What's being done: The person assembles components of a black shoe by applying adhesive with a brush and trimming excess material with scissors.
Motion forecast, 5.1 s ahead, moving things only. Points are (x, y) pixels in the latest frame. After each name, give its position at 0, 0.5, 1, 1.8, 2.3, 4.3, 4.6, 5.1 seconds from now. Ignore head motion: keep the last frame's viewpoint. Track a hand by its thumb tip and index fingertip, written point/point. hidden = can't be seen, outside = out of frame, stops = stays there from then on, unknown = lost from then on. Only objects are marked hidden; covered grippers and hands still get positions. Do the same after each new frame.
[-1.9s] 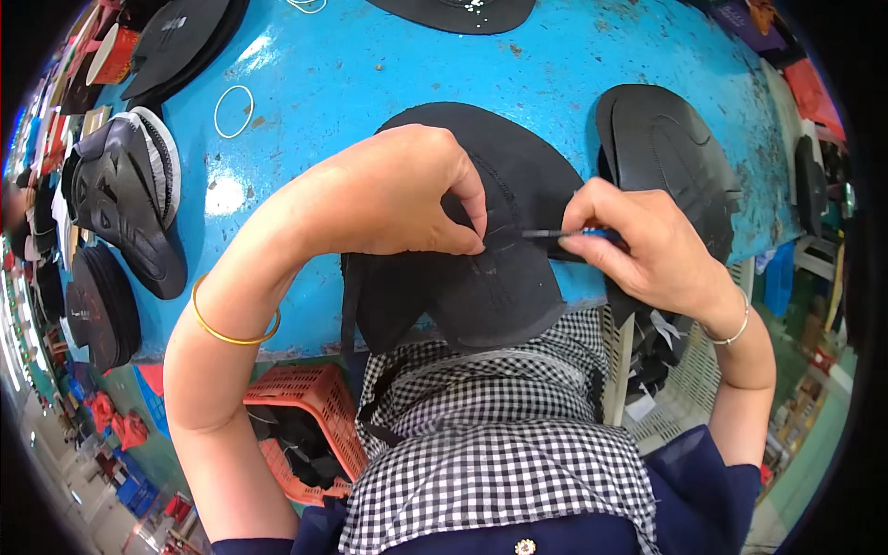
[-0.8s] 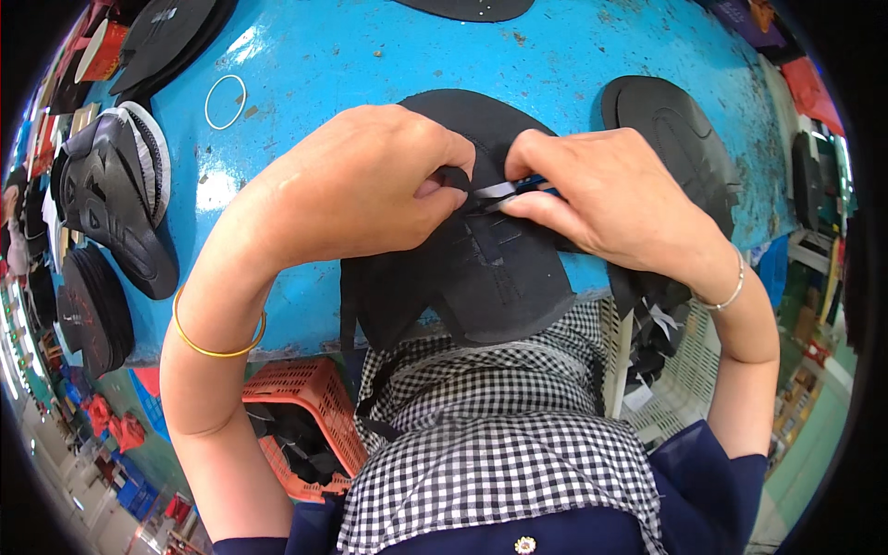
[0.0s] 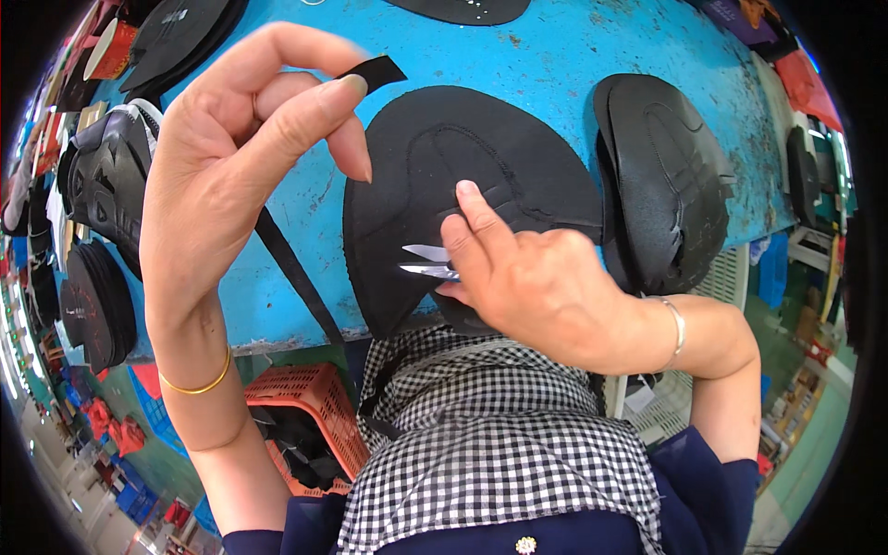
blue-handled thread snips: (438, 264) (541, 241) (641, 221) (510, 194) (435, 272) (136, 452) hidden hidden
long black ribbon: (289, 264) (327, 299) (338, 307) (350, 287) (311, 264) (141, 433) (210, 415) (54, 410)
black shoe upper: (458, 201) (702, 150) (655, 149) (655, 149) (655, 149) hidden hidden hidden
black shoe upper: hidden (485, 209) (493, 213) (468, 223) (445, 209) hidden (652, 146) (652, 146)
left hand: (350, 75)/(381, 77) (437, 230)/(432, 216) (467, 233)/(458, 218) (429, 198)/(429, 179) (344, 92)/(361, 93) unknown
right hand: (478, 262)/(480, 238) (767, 197)/(752, 150) (630, 228)/(627, 208) (507, 218)/(524, 187) (488, 272)/(471, 235) (85, 451)/(43, 402) unknown

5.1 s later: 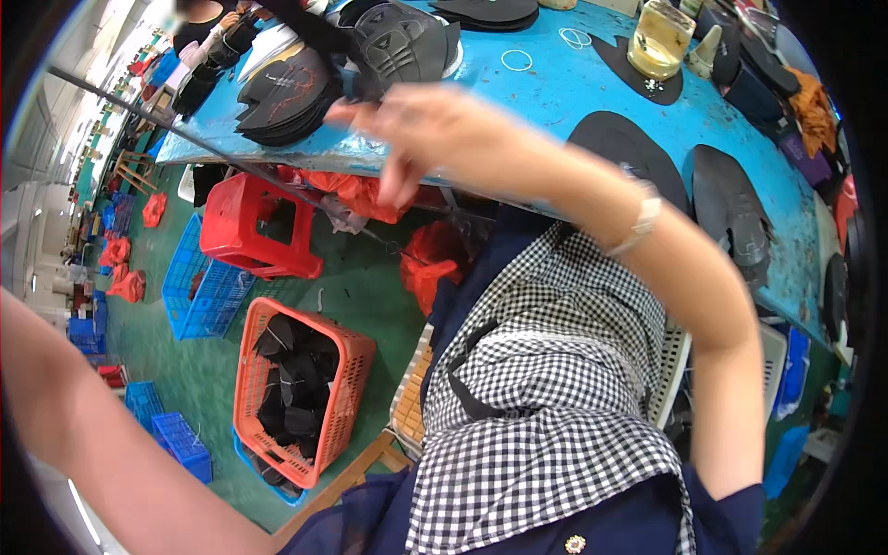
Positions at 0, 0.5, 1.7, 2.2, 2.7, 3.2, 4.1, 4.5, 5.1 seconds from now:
blue-handled thread snips: hidden hidden (565, 337) (721, 216) (717, 235) (651, 250) (666, 219) (597, 232) (806, 254)
long black ribbon: (298, 25) (338, 192) (380, 188) (597, 90) (525, 189) (546, 190) (553, 189) (567, 107) (542, 195)
black shoe upper: (624, 150) (624, 150) (624, 150) (624, 150) (651, 207) (642, 204) (636, 191) (638, 191) (742, 207)
right hand: (358, 108)/(363, 151) (423, 45)/(413, 47) (572, 340)/(545, 300) (721, 225)/(725, 216) (712, 240)/(717, 231) (674, 254)/(678, 238) (662, 221)/(672, 209) (638, 235)/(641, 223) (799, 262)/(792, 247)

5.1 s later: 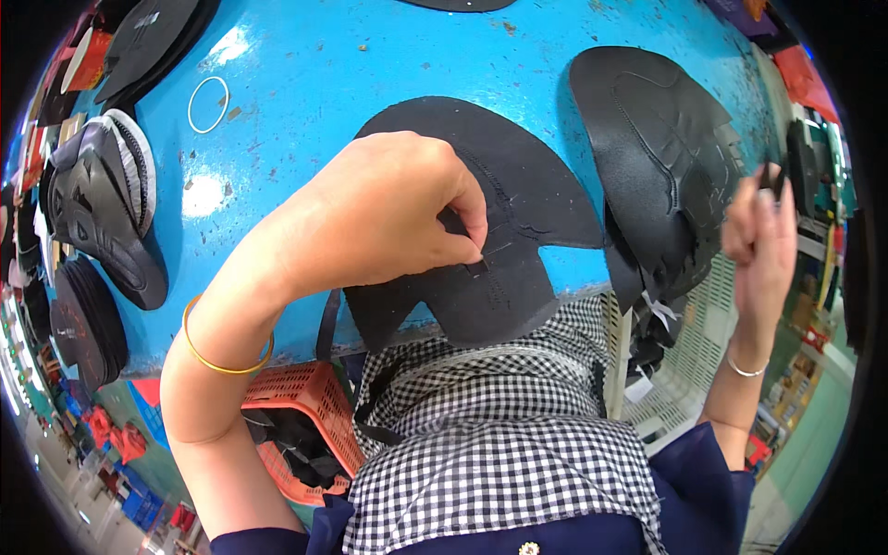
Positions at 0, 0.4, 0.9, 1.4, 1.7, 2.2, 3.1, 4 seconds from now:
blue-handled thread snips: (770, 183) (513, 283) (508, 229) (509, 236) (429, 307) (453, 289) (496, 255) (439, 302)
long black ribbon: (329, 322) (332, 324) (332, 312) (330, 319) (278, 280) (318, 342) (353, 313) (348, 319)
black shoe upper: (491, 222) (482, 224) (469, 227) (447, 223) (453, 213) (694, 154) (662, 152) (662, 152)
left hand: (459, 249)/(458, 239) (450, 218)/(442, 197) (436, 209)/(433, 193) (418, 170)/(409, 168) (335, 112)/(347, 115) (436, 250)/(427, 241) (425, 212)/(414, 194) (427, 198)/(416, 180)
right hand: (759, 197)/(745, 167) (554, 262)/(553, 254) (524, 229)/(531, 202) (506, 243)/(521, 215) (481, 291)/(467, 255) (793, 182)/(775, 150) (538, 247)/(530, 236) (476, 293)/(464, 245)

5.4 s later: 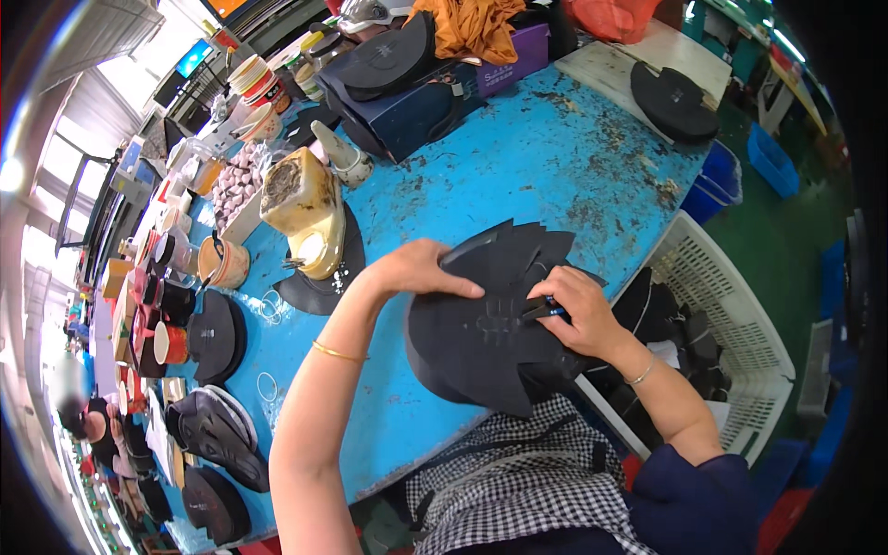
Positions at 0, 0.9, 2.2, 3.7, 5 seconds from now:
blue-handled thread snips: (544, 308) (548, 244) stops
stack of black shoe uppers: (493, 319) (420, 388) (363, 413) (380, 400) (390, 418)
left hand: (476, 298)/(449, 275) (383, 408)/(383, 371) (371, 458)/(347, 434) (337, 441)/(355, 416) (372, 460)/(359, 441)
right hand: (535, 323)/(536, 297) (553, 351)/(546, 325) (414, 454)/(400, 331) (416, 424)/(414, 361) (413, 368)/(398, 314)

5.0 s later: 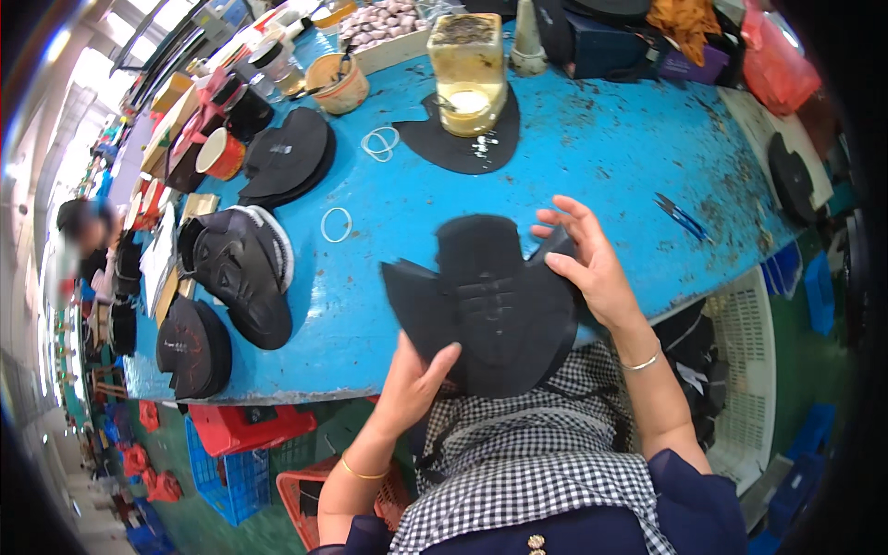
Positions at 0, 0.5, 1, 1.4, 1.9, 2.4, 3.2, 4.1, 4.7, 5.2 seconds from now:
stack of black shoe uppers: (486, 305) (488, 305) (505, 294) (505, 294) (505, 294) (509, 299) (598, 396) (683, 356) hidden hidden
white rubber band: (380, 143) (382, 142) (482, 184) (507, 297) (463, 281) (472, 289) hidden hidden hidden hidden
black shoe upper: hidden hidden hidden hidden hidden hidden hidden hidden (357, 301) (485, 284)
black shoe upper: (243, 282) (243, 282) (243, 282) (243, 282) (243, 282) (243, 282) (243, 282) (248, 265) (268, 316) (417, 317)
left hand: (443, 346)/(430, 320) (376, 164)/(375, 154) (446, 200)/(455, 186) (456, 284)/(497, 253) (482, 240)/(452, 164) (480, 292)/(471, 250) (542, 427)/(564, 376) (290, 313)/(243, 279) (320, 372)/(296, 340) (453, 390)/(456, 368)
right hand: (553, 259)/(554, 201) (553, 262)/(553, 216) (569, 278)/(592, 212) (518, 355)/(525, 355) (471, 331)/(456, 334) (479, 344)/(465, 340) (620, 408)/(632, 351) (715, 358)/(724, 344) (625, 305)/(624, 300) (520, 131)/(522, 125)

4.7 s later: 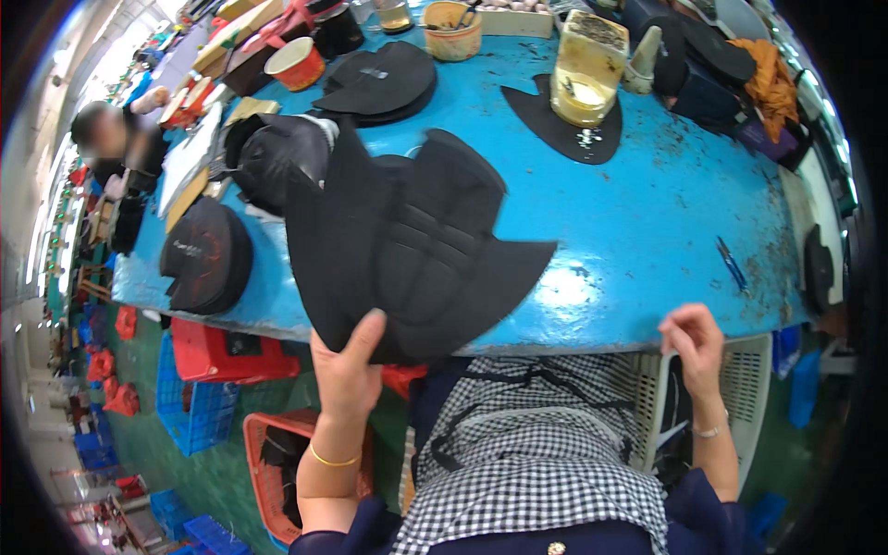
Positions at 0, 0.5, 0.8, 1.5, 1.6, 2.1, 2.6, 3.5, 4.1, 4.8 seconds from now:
black shoe upper: (430, 247) (553, 269) (553, 269) (561, 275) (562, 275) (561, 270) (560, 271) (401, 253) stops
black shoe upper: (322, 236) (483, 282) (483, 282) (477, 271) (473, 272) (473, 271) (471, 271) (540, 294) stops
small glue brush: (571, 89) (571, 89) (565, 85) (600, 98) (608, 127) (575, 239) (618, 223) (553, 248) (606, 150) (569, 82)
left hand: (372, 314)/(350, 271) (506, 368)/(511, 346) (541, 383)/(544, 365) (550, 373)/(561, 344) (549, 372)/(559, 343) (548, 360)/(558, 342) (547, 347)/(565, 330) (525, 375)/(539, 357) (525, 368)/(540, 348) (521, 365)/(542, 349)
right hand: (674, 326)/(676, 321) (630, 137)/(630, 133) (560, 92)/(574, 79) (615, 102)/(610, 90) (616, 128)/(610, 117) (579, 253)/(577, 228) (621, 243)/(621, 220) (554, 261)/(555, 239) (615, 153)/(610, 139) (556, 89)/(570, 79)

